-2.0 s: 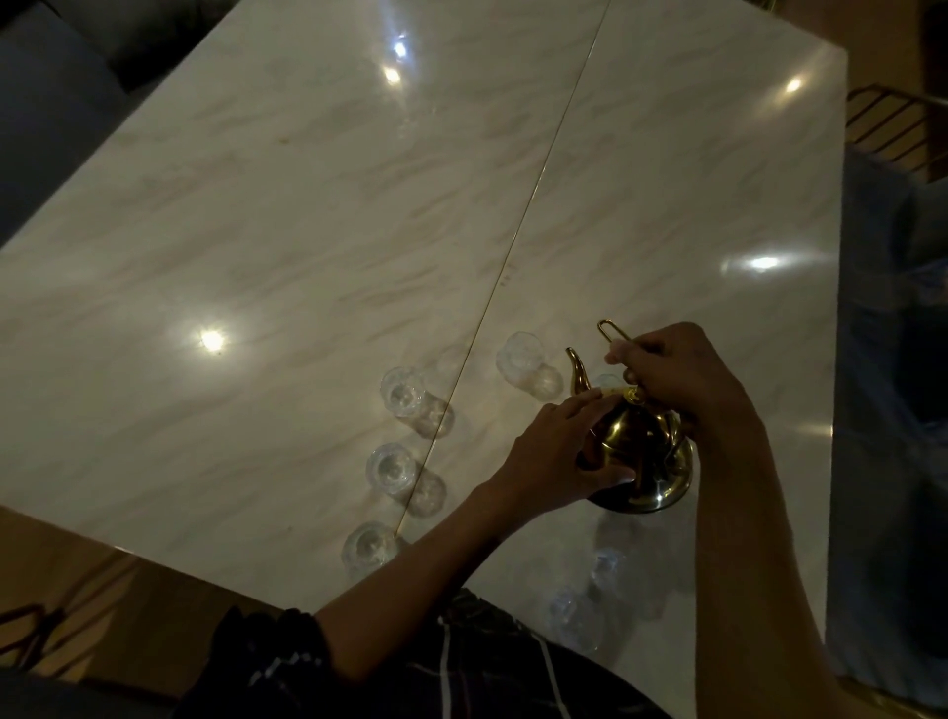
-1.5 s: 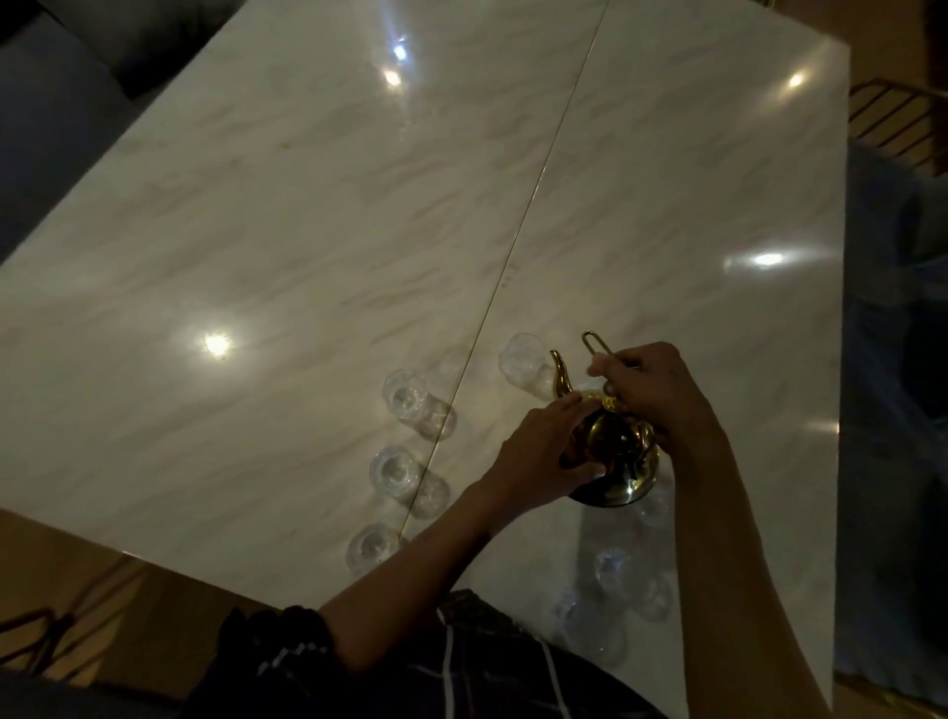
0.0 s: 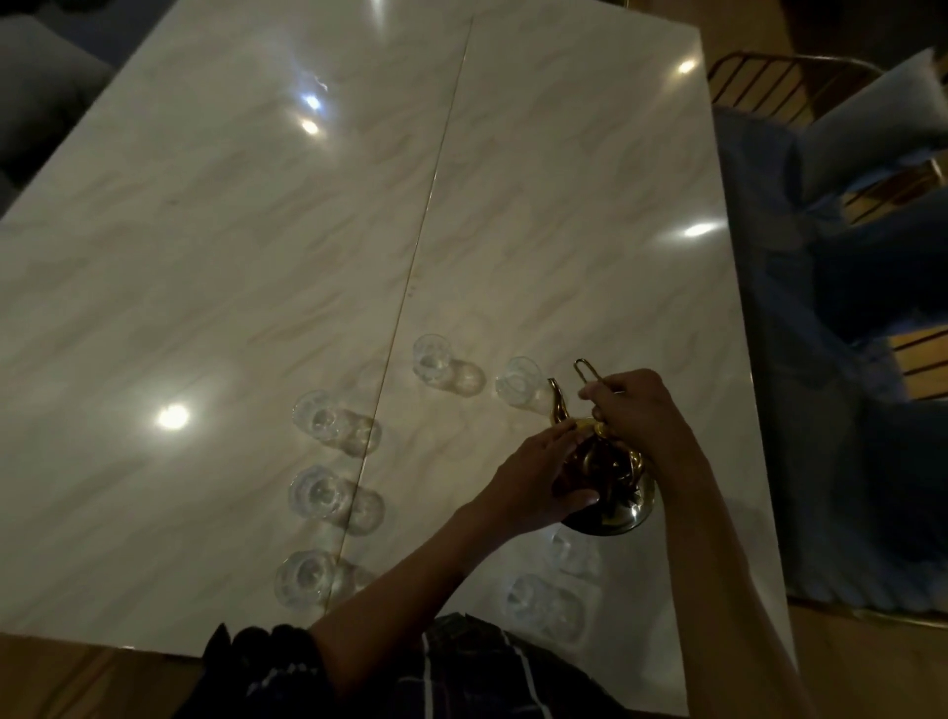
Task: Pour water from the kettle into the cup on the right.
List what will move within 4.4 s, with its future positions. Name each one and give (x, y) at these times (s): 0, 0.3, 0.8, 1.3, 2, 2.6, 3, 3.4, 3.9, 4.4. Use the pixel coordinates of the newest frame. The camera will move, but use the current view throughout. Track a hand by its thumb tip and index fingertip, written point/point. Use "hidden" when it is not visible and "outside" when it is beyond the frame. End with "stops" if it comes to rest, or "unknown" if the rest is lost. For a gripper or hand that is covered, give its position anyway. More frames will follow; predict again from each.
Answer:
golden metal kettle: (606, 474) (609, 462) (611, 455) (623, 453) (644, 454) (648, 454) (647, 453) (645, 452) stops
left hand: (598, 494)/(590, 425) (602, 479)/(591, 417) (607, 471)/(593, 412) (621, 471)/(608, 405) (639, 470)/(626, 402) (642, 472)/(627, 399) (641, 470)/(626, 398) (637, 472)/(623, 400) stops
right hand: (587, 386)/(579, 397) (583, 372)/(581, 392) (585, 363)/(583, 378) (595, 353)/(592, 370) (608, 346)/(605, 364) (610, 347)/(607, 362) (611, 344)/(608, 359) (609, 344)/(604, 361) stops

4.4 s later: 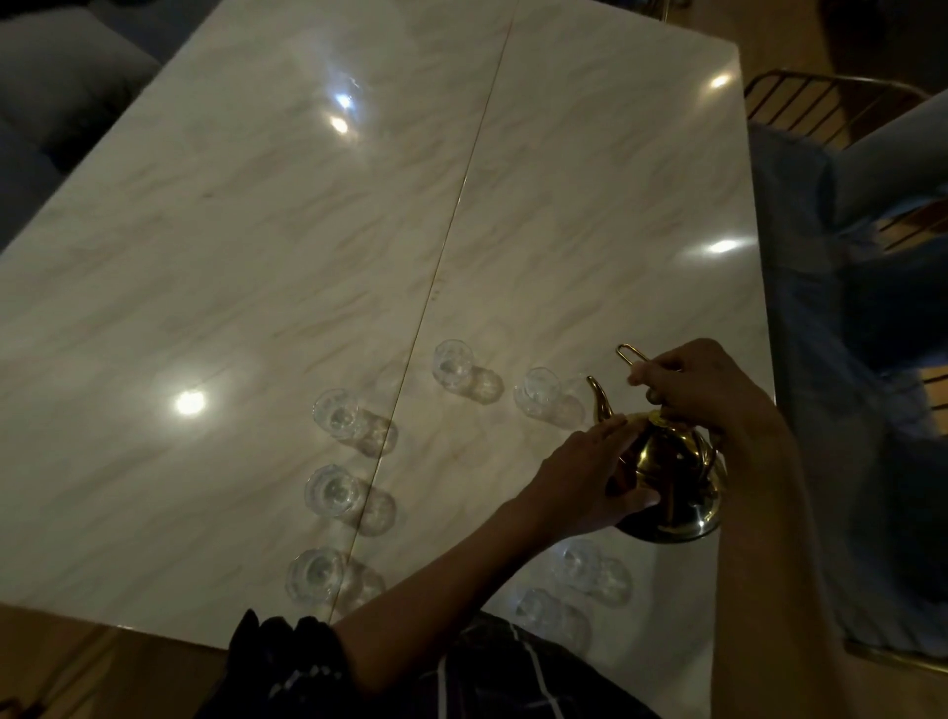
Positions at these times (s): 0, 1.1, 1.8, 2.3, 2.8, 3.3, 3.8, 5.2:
golden metal kettle: (667, 471) (659, 471) (634, 477) (631, 490) (713, 569) (736, 636) (738, 640) (806, 655)
left hand: (656, 490)/(645, 419) (647, 491)/(637, 424) (625, 494)/(613, 431) (625, 514)/(620, 443) (680, 593)/(700, 514) (702, 651)/(721, 569) (705, 661)/(716, 576) (776, 694)/(773, 580)
right hand: (633, 364)/(627, 380) (628, 366)/(623, 384) (612, 380)/(605, 397) (628, 411)/(619, 427) (718, 479)/(703, 491) (740, 538)/(726, 551) (729, 533)/(723, 556) (774, 529)/(767, 546)

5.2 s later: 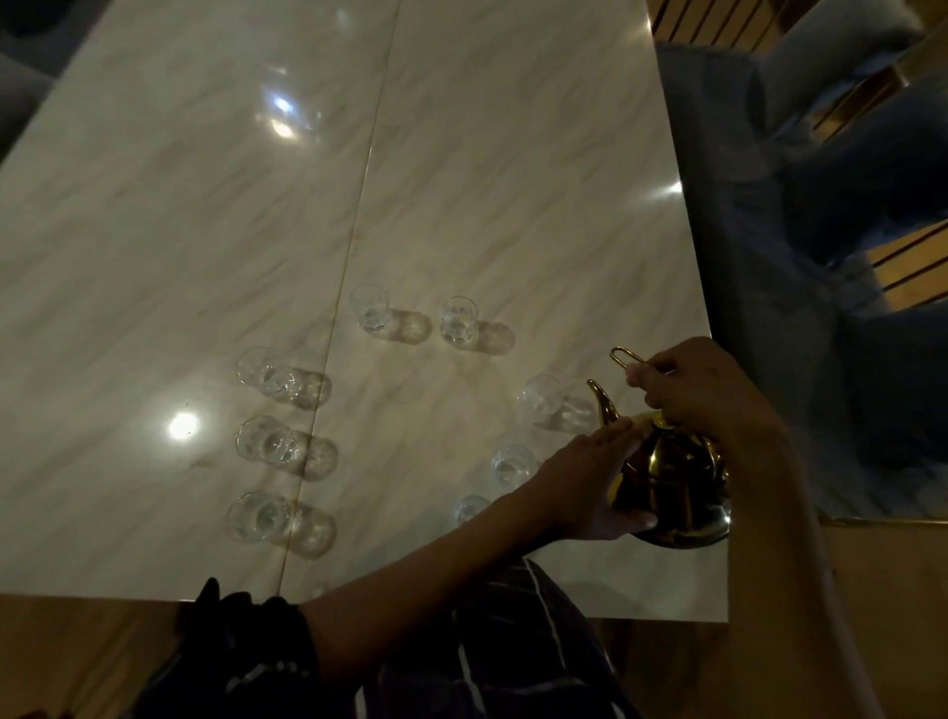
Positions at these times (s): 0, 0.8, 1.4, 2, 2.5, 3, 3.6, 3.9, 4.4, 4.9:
golden metal kettle: (670, 474) (675, 472) (674, 475) (669, 478) (665, 477) (661, 479) (654, 480) (650, 481) (633, 489) (597, 526)
left hand: (652, 518)/(647, 422) (657, 519)/(654, 420) (657, 523)/(653, 421) (655, 529)/(646, 425) (651, 525)/(646, 425) (645, 525)/(634, 425) (641, 525)/(633, 428) (638, 524)/(633, 427) (619, 524)/(614, 435) (588, 573)/(593, 474)
right hand: (624, 365)/(627, 386) (623, 363)/(630, 384) (623, 363)/(629, 388) (617, 370)/(625, 389) (614, 372)/(621, 384) (610, 373)/(619, 387) (605, 373)/(613, 392) (604, 375)/(611, 394) (599, 386)/(602, 412) (583, 438)/(573, 456)

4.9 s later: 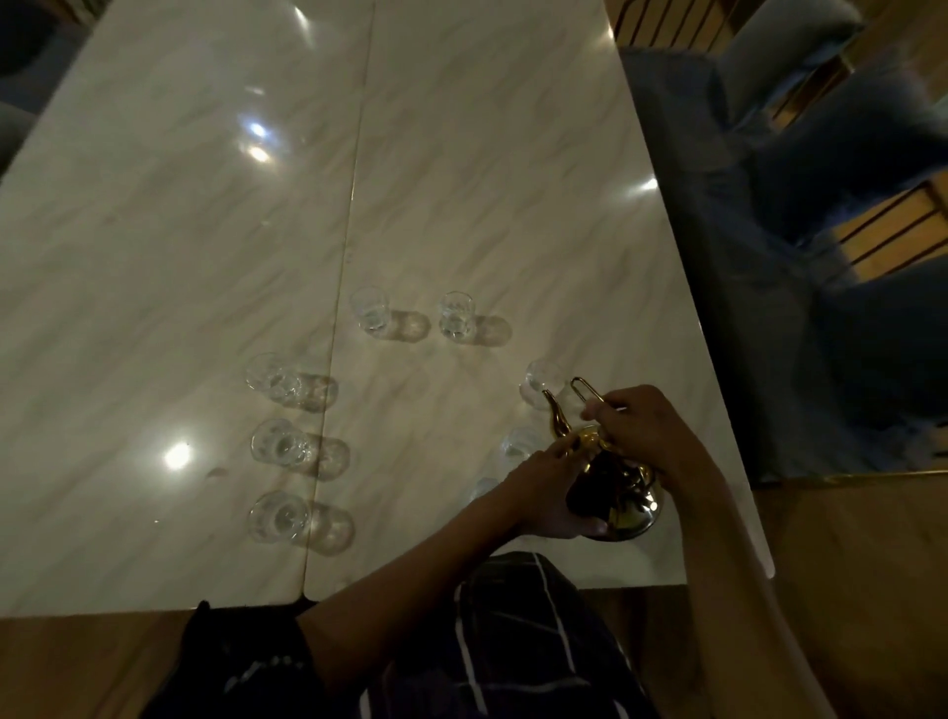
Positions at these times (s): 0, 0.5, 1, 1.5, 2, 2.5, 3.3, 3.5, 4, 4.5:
golden metal kettle: (610, 483) (602, 551) (616, 561) (634, 564) (649, 577) (654, 579) (650, 576) stops
left hand: (606, 529)/(601, 440) (587, 591)/(587, 498) (594, 599)/(590, 506) (605, 603)/(603, 504) (622, 627)/(624, 501) stops
right hand: (590, 401)/(582, 420) (571, 450)/(574, 472) (579, 447)/(583, 466) (587, 440)/(593, 460) (598, 445)/(605, 463) stops

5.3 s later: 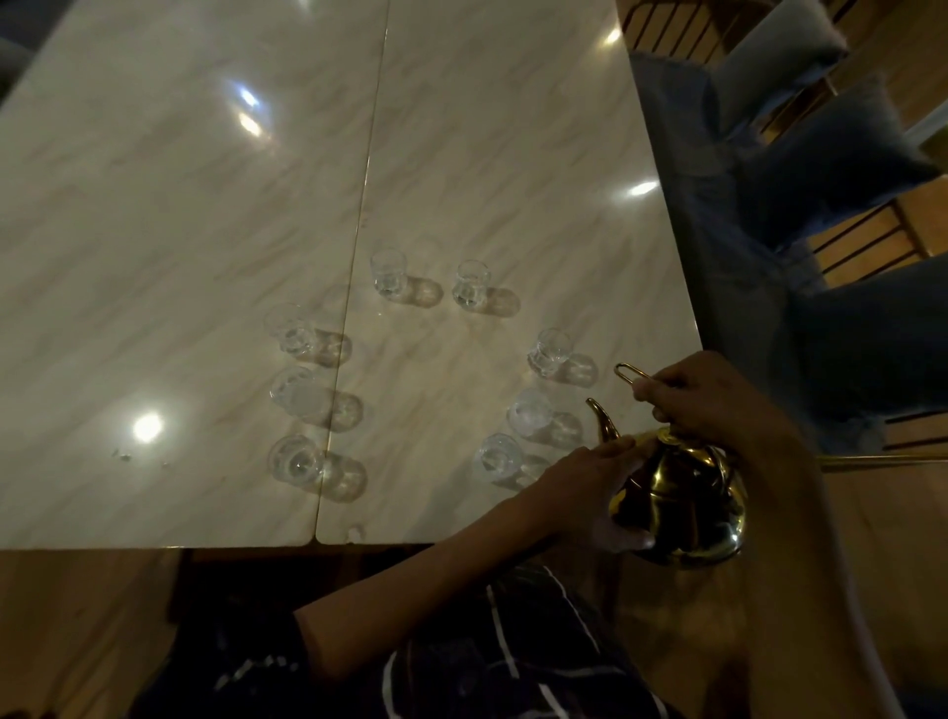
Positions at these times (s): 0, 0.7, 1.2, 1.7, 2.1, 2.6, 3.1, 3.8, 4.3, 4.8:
golden metal kettle: (678, 492) (667, 481) (655, 481) (635, 479) (610, 487) (586, 530) (602, 557) (636, 577) stops
left hand: (647, 533)/(650, 439) (634, 519)/(638, 435) (629, 522)/(627, 440) (615, 522)/(614, 434) (592, 532)/(595, 451) (565, 565)/(574, 484) (574, 593)/(574, 500) (607, 616)/(607, 512) stops
right hand: (630, 381)/(635, 395) (619, 372)/(626, 390) (612, 377)/(617, 393) (606, 385)/(603, 400) (593, 405)/(586, 420) (557, 442)/(557, 463) (554, 446)/(570, 477) (579, 450)/(593, 480) (576, 448)/(591, 472) (576, 443)/(591, 468)

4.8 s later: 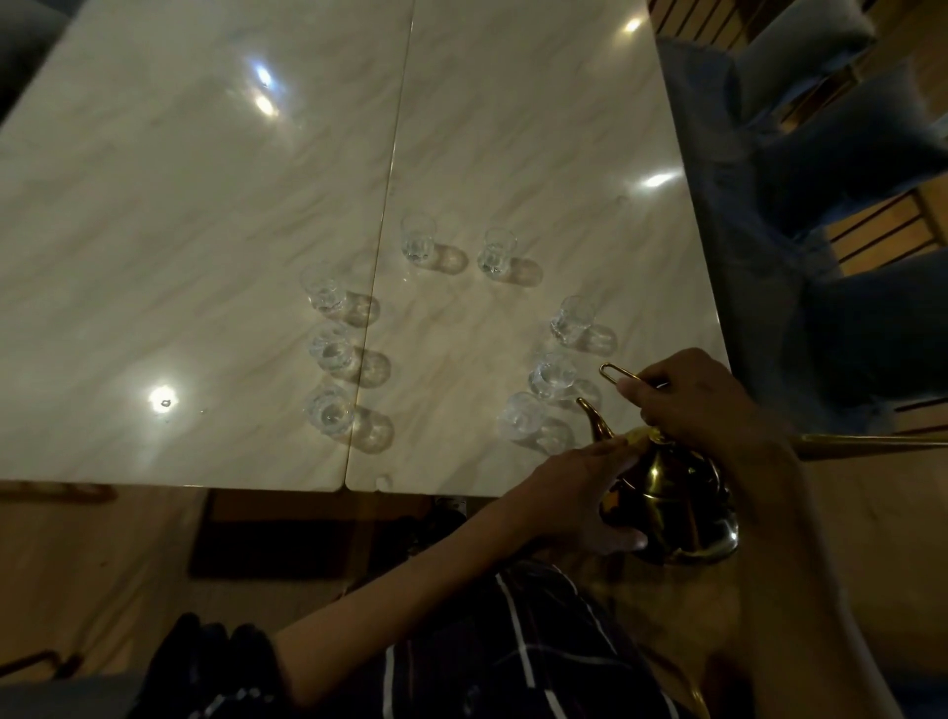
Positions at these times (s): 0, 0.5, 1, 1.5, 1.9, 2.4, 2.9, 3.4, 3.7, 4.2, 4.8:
golden metal kettle: (670, 494) (673, 493) (668, 490) (663, 490) (667, 493) (671, 496) (672, 497) (680, 504) (677, 504) (670, 499) (646, 498)
right hand: (614, 375)/(625, 402) (617, 375)/(627, 400) (610, 371)/(621, 394) (607, 371)/(618, 396) (613, 375)/(627, 399) (615, 380)/(627, 403) (613, 381)/(625, 406) (620, 388)/(632, 408) (618, 387)/(633, 410) (610, 385)/(622, 408) (595, 394)/(605, 418)

